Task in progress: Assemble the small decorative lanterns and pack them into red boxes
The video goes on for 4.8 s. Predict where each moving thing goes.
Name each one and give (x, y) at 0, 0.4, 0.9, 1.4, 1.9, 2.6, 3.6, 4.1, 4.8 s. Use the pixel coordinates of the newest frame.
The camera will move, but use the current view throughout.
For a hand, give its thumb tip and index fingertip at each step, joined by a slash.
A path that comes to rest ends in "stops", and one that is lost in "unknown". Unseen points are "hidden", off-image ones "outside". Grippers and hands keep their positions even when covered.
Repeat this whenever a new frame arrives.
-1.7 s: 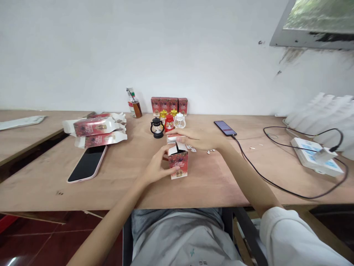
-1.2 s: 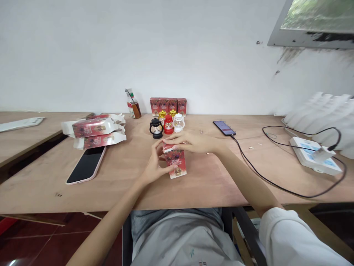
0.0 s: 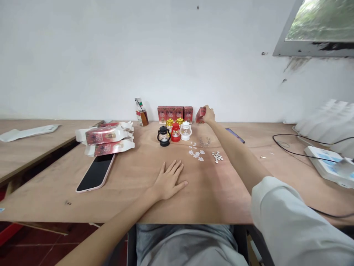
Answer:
black mini lantern: (164, 136) (164, 136) (163, 135) (160, 134) (169, 137) (170, 137) (181, 146) (185, 149) (191, 153)
silver button battery: hidden hidden hidden hidden hidden hidden hidden (199, 149) (192, 155)
left hand: (187, 183)/(185, 166) (188, 184)/(186, 167) (169, 143)/(154, 137) (165, 141)/(157, 138) (172, 145)/(164, 143) (173, 143)/(164, 142) (180, 148)/(179, 139) (183, 152)/(184, 143) (189, 156)/(191, 147)
right hand: (203, 118)/(203, 110) (197, 123)/(204, 112) (200, 128)/(200, 116) (218, 153)/(218, 144) (209, 156)/(209, 149) (199, 154)/(199, 149) (204, 152)/(203, 151) (198, 149)/(198, 151) (195, 156)/(189, 157)

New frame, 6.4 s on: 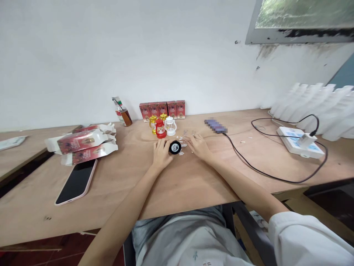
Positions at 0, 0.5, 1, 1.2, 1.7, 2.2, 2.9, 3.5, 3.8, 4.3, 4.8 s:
silver button battery: (187, 141) (177, 149) hidden hidden hidden hidden hidden hidden hidden hidden hidden
silver button battery: hidden hidden hidden hidden hidden (188, 145) (178, 149) hidden hidden hidden hidden
right hand: (187, 142)/(185, 138) (180, 149)/(178, 148) (185, 141)/(186, 141) (192, 150)/(192, 150) (193, 151)/(191, 152) (189, 147)/(187, 146) (179, 150)/(179, 151) (178, 149)/(179, 151) (179, 149)/(179, 151) (178, 148)/(184, 149) (180, 154)/(181, 150)

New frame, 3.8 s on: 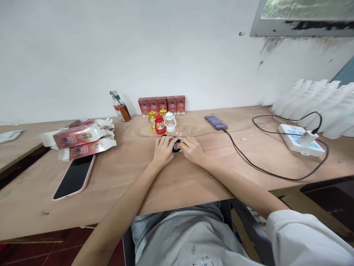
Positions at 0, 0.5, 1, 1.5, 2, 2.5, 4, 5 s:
black mini lantern: (175, 145) (175, 145) (171, 140) (170, 138) (173, 137) (172, 137) (177, 142) (177, 142)
small white battery cover: hidden hidden (180, 149) (181, 141) (183, 137) (183, 138) (181, 142) (180, 142)
left hand: (172, 147)/(178, 138) (174, 147)/(179, 140) (169, 144)/(169, 133) (173, 142)/(168, 133) (174, 143)/(173, 138) (173, 143)/(175, 139) (172, 146)/(179, 140) (172, 146)/(179, 139)
right hand: (179, 146)/(178, 148) (178, 144)/(183, 146) (179, 150)/(180, 146) (181, 142)/(181, 144) (185, 135)/(187, 135) (184, 138)/(182, 136) (182, 140)/(180, 142) (181, 142)/(181, 143)

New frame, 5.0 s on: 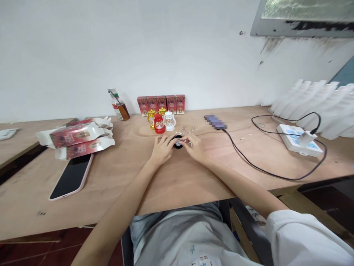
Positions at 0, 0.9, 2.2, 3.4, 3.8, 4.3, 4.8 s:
black mini lantern: (176, 142) (176, 141) (173, 141) (174, 139) (174, 139) (169, 137) (162, 134)
small white battery cover: (179, 142) (178, 142) (179, 143) hidden hidden (177, 142) (167, 134)
left hand: (172, 146)/(178, 139) (170, 146)/(177, 139) (170, 143)/(177, 137) (169, 143)/(174, 135) (167, 143)/(175, 136) (168, 142)/(171, 132) (162, 140)/(159, 128)
right hand: (180, 142)/(180, 142) (181, 142)/(178, 141) (182, 145)/(178, 138) (181, 149)/(180, 150) (182, 148)/(180, 149) (183, 141)/(182, 138) (184, 136)/(184, 136)

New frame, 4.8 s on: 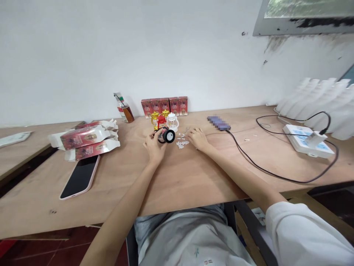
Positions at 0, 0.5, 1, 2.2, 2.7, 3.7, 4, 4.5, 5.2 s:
black mini lantern: (165, 135) (166, 137) (166, 136) (169, 138) (169, 138) (169, 138) (171, 138) (174, 142) (174, 141)
small white battery cover: (170, 136) (171, 137) (171, 137) (174, 140) (174, 140) (174, 139) (172, 138) (177, 144) (179, 144)
small clear plastic tab: hidden hidden (184, 135) (180, 153) (182, 156) (181, 154) (181, 147) (179, 145) hidden
left hand: (165, 141)/(162, 130) (166, 142)/(163, 130) (166, 142)/(163, 130) (167, 143)/(167, 132) (166, 143)/(168, 132) (167, 143)/(167, 131) (170, 144)/(168, 131) (173, 147)/(174, 134) (174, 146)/(174, 135)
right hand: (186, 137)/(186, 137) (184, 138)/(184, 139) (182, 134)/(183, 137) (183, 154)/(180, 155) (184, 157)/(183, 158) (181, 157)/(183, 156) (180, 146)/(181, 149) stops

